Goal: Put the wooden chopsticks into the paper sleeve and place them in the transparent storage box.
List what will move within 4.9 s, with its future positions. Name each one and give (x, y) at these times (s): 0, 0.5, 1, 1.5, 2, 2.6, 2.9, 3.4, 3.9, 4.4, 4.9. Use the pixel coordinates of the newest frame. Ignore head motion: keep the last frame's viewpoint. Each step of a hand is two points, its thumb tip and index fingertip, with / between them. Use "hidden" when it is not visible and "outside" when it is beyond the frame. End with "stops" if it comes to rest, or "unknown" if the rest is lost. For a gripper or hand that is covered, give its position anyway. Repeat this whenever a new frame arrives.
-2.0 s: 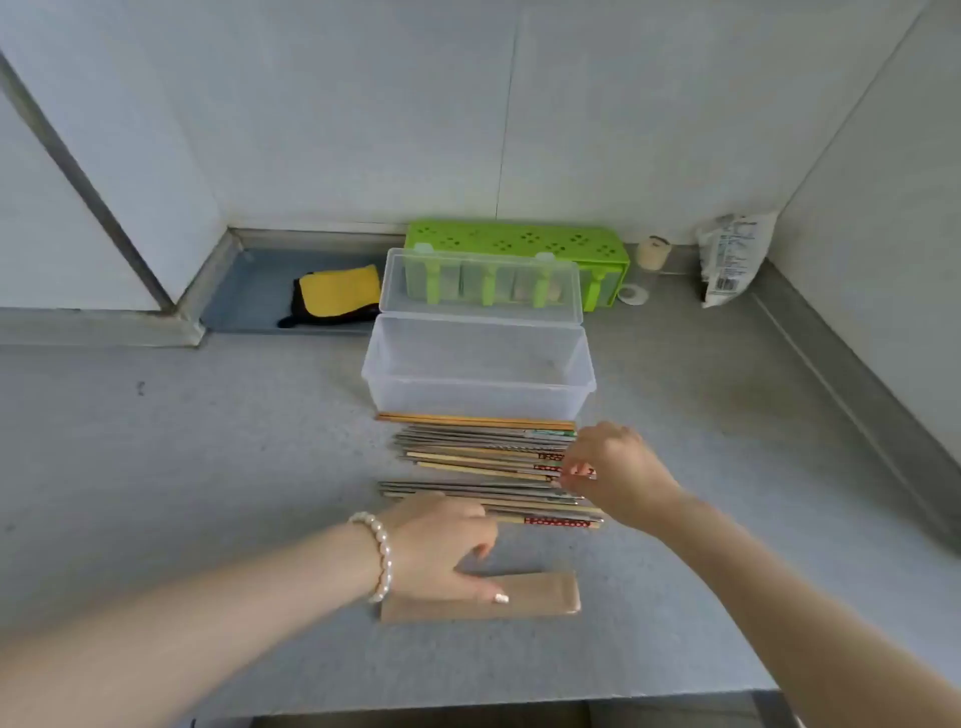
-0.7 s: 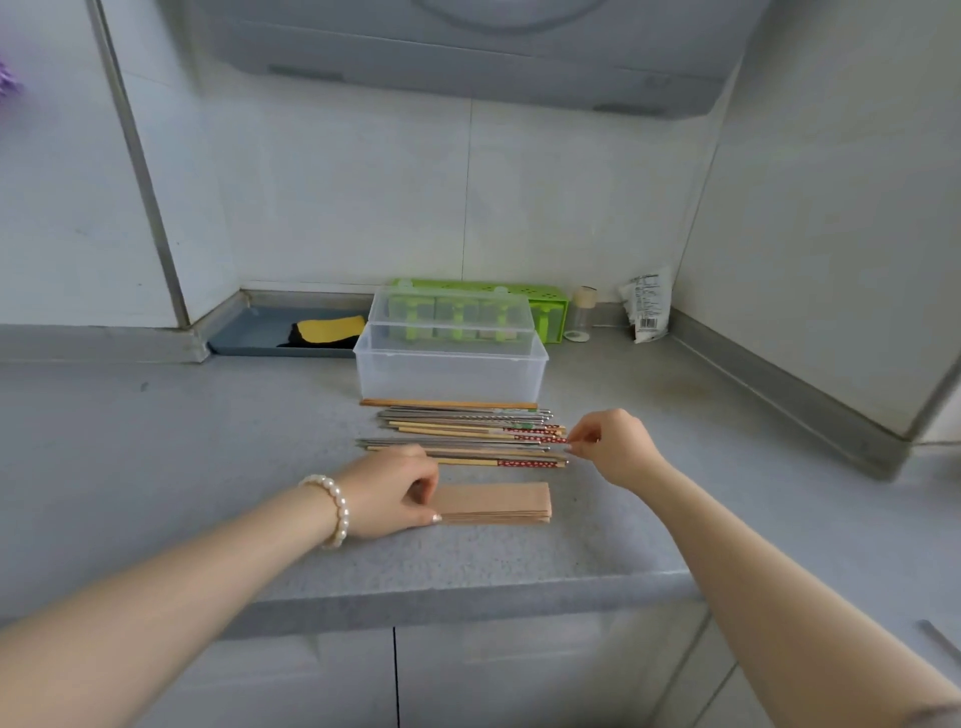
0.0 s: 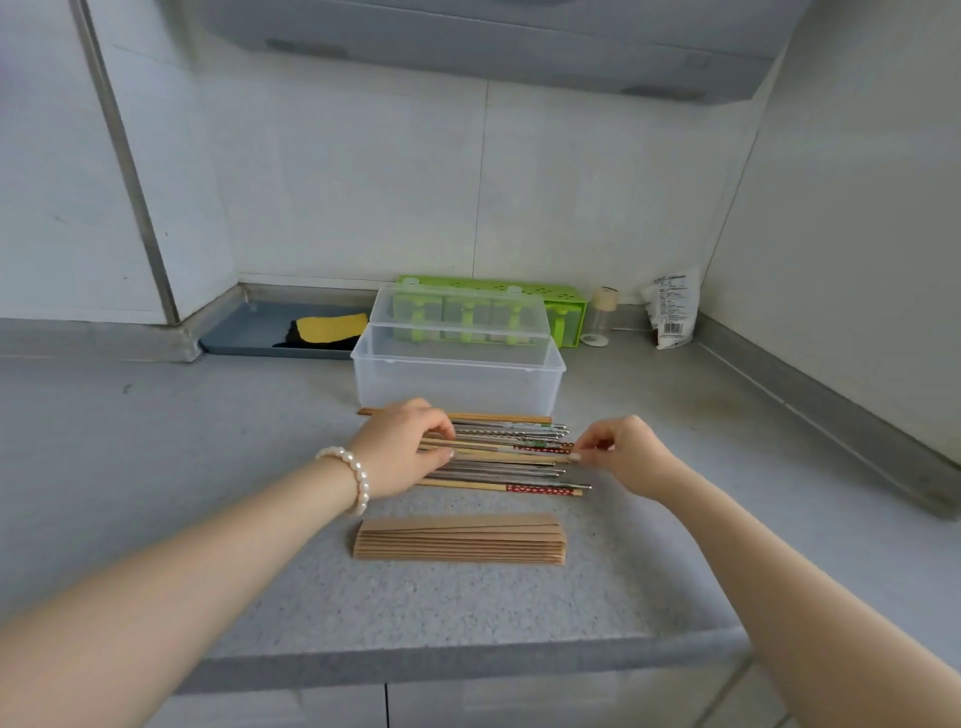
plain wooden chopstick: (456, 417) (448, 391) (440, 395) (453, 379) (447, 383) (456, 420) (453, 420) (455, 422) (512, 381) (651, 381) (660, 418)
plain wooden chopstick: (456, 416) (456, 416) (456, 416) (488, 409) (448, 385) (456, 421) (453, 420) (455, 422) (510, 383) (660, 382) (674, 420)
plain wooden chopstick: (456, 419) (456, 419) (456, 419) (456, 419) (456, 419) (456, 419) (456, 419) (464, 425) (498, 387) (671, 383) (690, 423)
plain wooden chopstick: (456, 414) (456, 414) (456, 414) (456, 414) (456, 414) (456, 414) (456, 414) (464, 424) (501, 388) (666, 382) (681, 421)
left hand: (457, 446)/(456, 434) (437, 391)/(422, 407) (434, 402)/(413, 417) (465, 401)/(443, 393) (432, 384)/(412, 405) (441, 411)/(438, 419) (452, 419)/(442, 416) (429, 415)/(440, 413) (490, 358)/(495, 357) (635, 362)/(600, 305) (708, 389)/(723, 395)
right hand: (571, 455)/(573, 455) (579, 437)/(581, 436) (576, 450)/(577, 449) (573, 404)/(575, 411) (547, 410)/(542, 412) (546, 424)/(542, 430) (539, 436)/(542, 427) (547, 434)/(546, 423) (520, 417)/(541, 426) (619, 380)/(635, 412) (622, 436)/(625, 446)

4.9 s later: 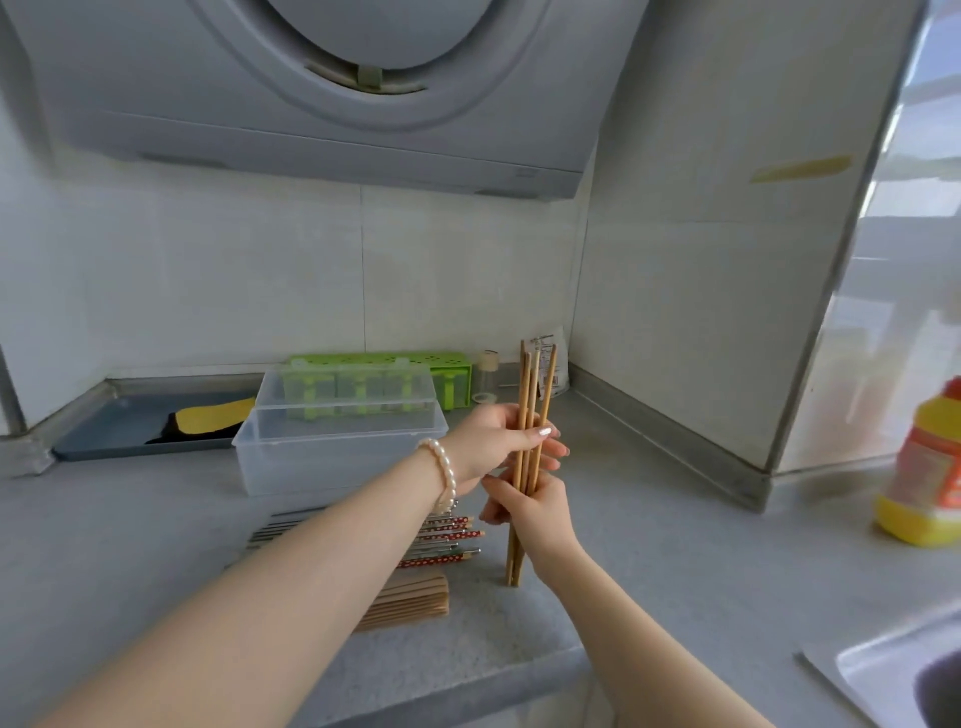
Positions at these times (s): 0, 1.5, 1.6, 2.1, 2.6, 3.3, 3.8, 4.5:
plain wooden chopstick: (521, 462) (361, 422) (291, 435) (259, 523) (340, 517) (362, 584) stops
plain wooden chopstick: (526, 462) (361, 430) (292, 441) (252, 528) (328, 526) (348, 598) (340, 599) (340, 599)
plain wooden chopstick: (533, 462) (479, 412) (403, 424) (301, 508) (297, 546) stops
plain wooden chopstick: (529, 462) (483, 404) (409, 416) (320, 501) (316, 525) stops
brown paper sleeve: (384, 585) (384, 585) (384, 585) (384, 585) (384, 585) (339, 604) (346, 603) (349, 522)
left hand: (544, 432)/(555, 435) (333, 364)/(351, 367) (256, 381)/(279, 383) (216, 486)/(226, 481) (353, 513)/(342, 528) (323, 633)/(329, 612) (328, 633)/(330, 606) (281, 527)/(267, 504)
right hand: (488, 483)/(490, 491) (483, 396)/(484, 421) (428, 423)/(450, 439) (350, 466)/(367, 475) (410, 520)/(405, 518) (411, 555)/(397, 536) (404, 599)/(404, 576) (422, 527)/(427, 529)

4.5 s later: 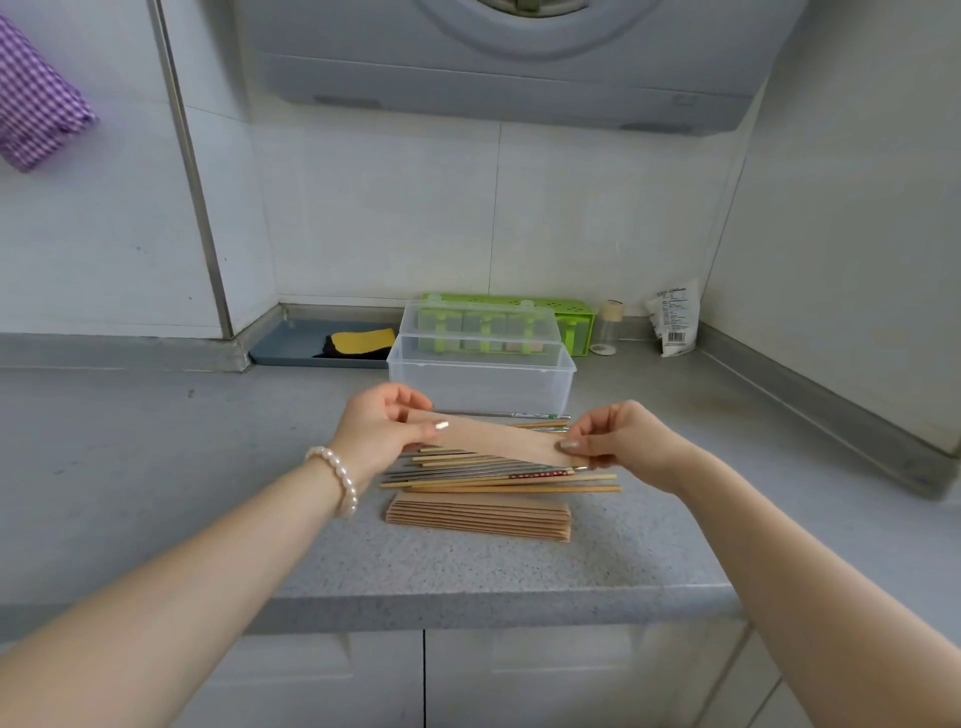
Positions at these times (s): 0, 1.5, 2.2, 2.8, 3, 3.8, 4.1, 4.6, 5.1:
plain wooden chopstick: (508, 480) (508, 480) (504, 483) (578, 390) (573, 431) (540, 456) (512, 466) (494, 473) (468, 471)
brown paper sleeve: (490, 438) (446, 443) (433, 473) (416, 462) (406, 457) (404, 480) (417, 491) (426, 485) (415, 485)
left hand: (441, 430)/(430, 408) (535, 445)/(501, 441) (505, 482)/(489, 460) (483, 458)/(467, 438) (468, 451)/(454, 433) (495, 478)/(475, 471) (497, 450)/(495, 473) (505, 445)/(506, 465) (493, 440)/(494, 460)
right hand: (561, 450)/(566, 452) (558, 463)/(558, 459) (562, 488)/(563, 484) (675, 424)/(643, 403) (687, 448)/(653, 436) (639, 447)/(632, 443) (606, 452)/(595, 445) (520, 390)/(508, 433) (555, 441)/(564, 450)

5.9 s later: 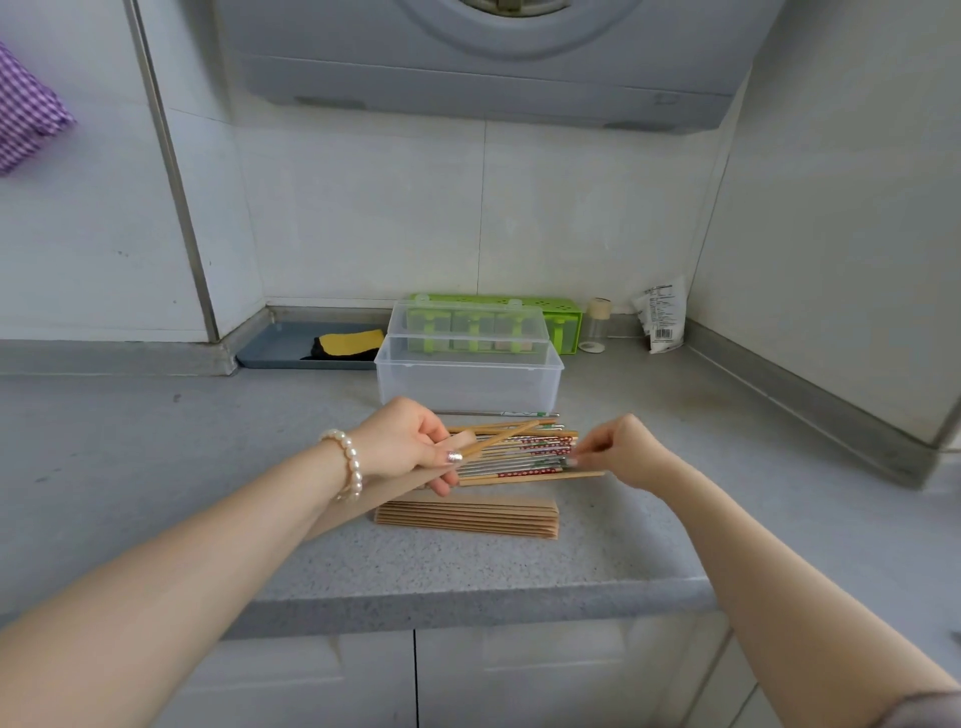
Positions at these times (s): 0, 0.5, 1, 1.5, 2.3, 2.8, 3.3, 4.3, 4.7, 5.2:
plain wooden chopstick: (447, 461) (440, 475) (422, 473) (424, 476) (441, 474) (445, 468) (440, 463) (585, 325) (483, 361) (472, 408)
plain wooden chopstick: (506, 479) (496, 470) (529, 429) (539, 433) (442, 468) (447, 463) (442, 458) (584, 320) (482, 357) (472, 405)
brown paper sleeve: (387, 486) (374, 500) (360, 493) (363, 496) (381, 497) (381, 498) (386, 488) (550, 316) (452, 371) (450, 406)
left hand: (457, 454)/(457, 460) (449, 472)/(450, 476) (439, 468)/(442, 471) (440, 480)/(447, 476) (463, 473)/(470, 471) (465, 456)/(469, 467) (457, 443)/(464, 460) (425, 382)/(415, 361) (419, 365)/(417, 367) (417, 376)/(417, 361)
right hand: (567, 460)/(570, 456) (583, 455)/(583, 456) (650, 416)/(631, 412) (636, 395)/(637, 394) (541, 436)/(533, 425) (550, 416)/(546, 421) (536, 404)/(525, 423) (659, 341)/(662, 341) (539, 341)/(545, 343) (548, 354)/(560, 369)

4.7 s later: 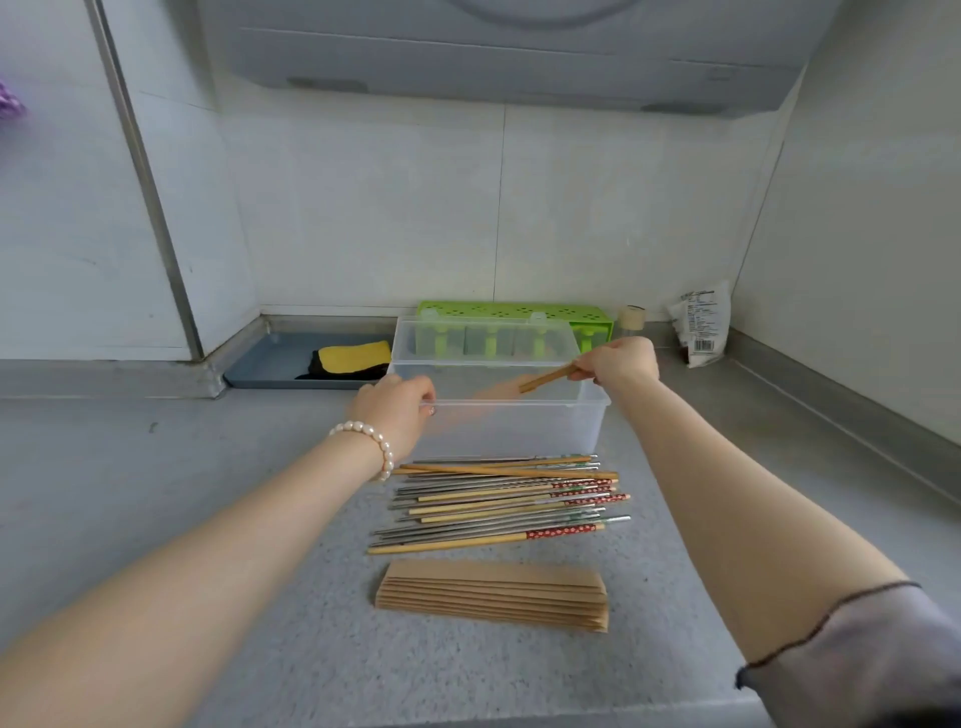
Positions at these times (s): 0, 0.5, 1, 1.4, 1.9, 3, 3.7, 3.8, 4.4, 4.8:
plain wooden chopstick: (508, 393) (496, 451) stops
plain wooden chopstick: (508, 390) (495, 447) stops
plain wooden chopstick: (508, 471) (508, 471) (508, 471) (493, 469) (525, 394) (589, 365) (562, 385) (566, 373) (577, 363) (591, 470)
brown paper sleeve: (471, 408) (468, 450) (468, 450) (468, 450) (468, 450) hidden hidden hidden hidden hidden
brown paper sleeve: (494, 573) (494, 573) (494, 573) (494, 573) (495, 578) (472, 523) (462, 511) (459, 513) (457, 504) (397, 484)
left hand: (431, 394)/(428, 395) (428, 409)/(428, 389) (475, 494)/(471, 496) (525, 578)/(515, 547) (536, 601)/(539, 537) (569, 513)/(560, 510) (539, 478)/(545, 484) (527, 487)/(543, 485) (566, 522)/(563, 478) (498, 494)/(490, 452)
right hand: (572, 363)/(579, 367) (582, 380)/(597, 397) (577, 463)/(574, 463) (566, 471)/(572, 475) (616, 437)/(609, 445) (572, 514)/(576, 516) (565, 474)/(572, 518) (554, 491)/(559, 509) (575, 481)/(585, 502) (668, 455)/(687, 481)

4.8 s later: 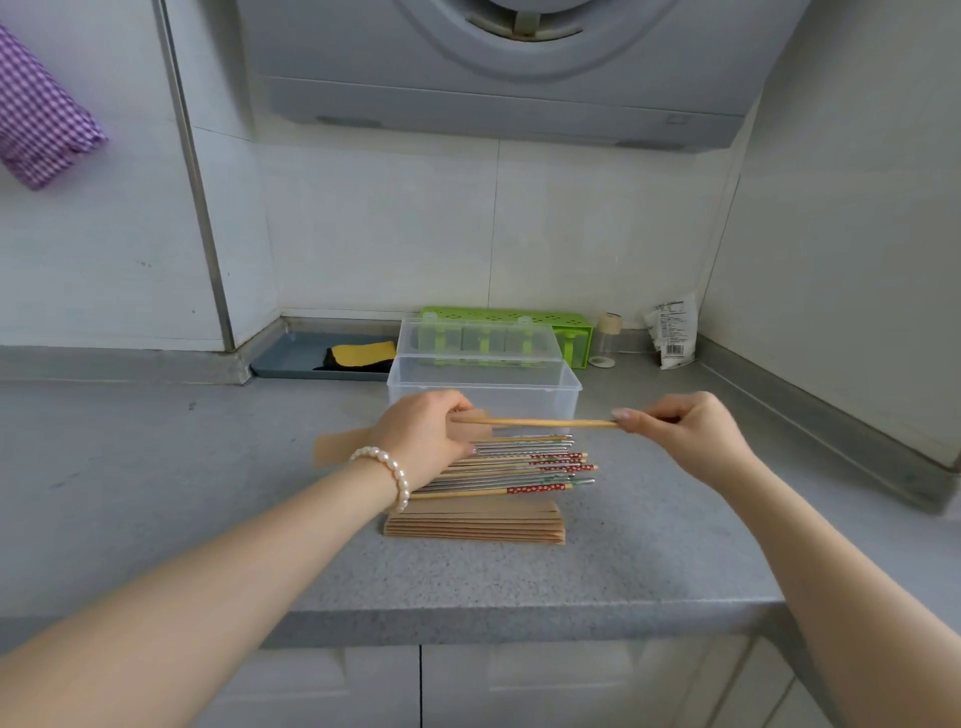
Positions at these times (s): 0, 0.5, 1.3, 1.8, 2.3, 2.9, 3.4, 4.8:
plain wooden chopstick: (553, 423) (578, 418) (569, 414) (550, 427) (518, 445) (518, 445) (485, 450) (436, 442)
brown paper sleeve: (402, 437) (408, 443) (405, 449) (403, 462) (406, 477) (402, 477) (409, 475) (380, 466)
left hand: (481, 445)/(476, 414) (480, 446)/(462, 432) (474, 432)/(471, 434) (477, 419)/(474, 453) (497, 430)/(489, 464) (493, 430)/(482, 462) (497, 428)/(489, 460) (430, 444)/(431, 456)
right hand: (612, 413)/(631, 438) (635, 409)/(656, 422) (635, 402)/(652, 411) (634, 410)/(655, 415) (599, 410)/(631, 424) (606, 435)/(607, 432) (572, 430)/(582, 445) (542, 429)/(540, 434)

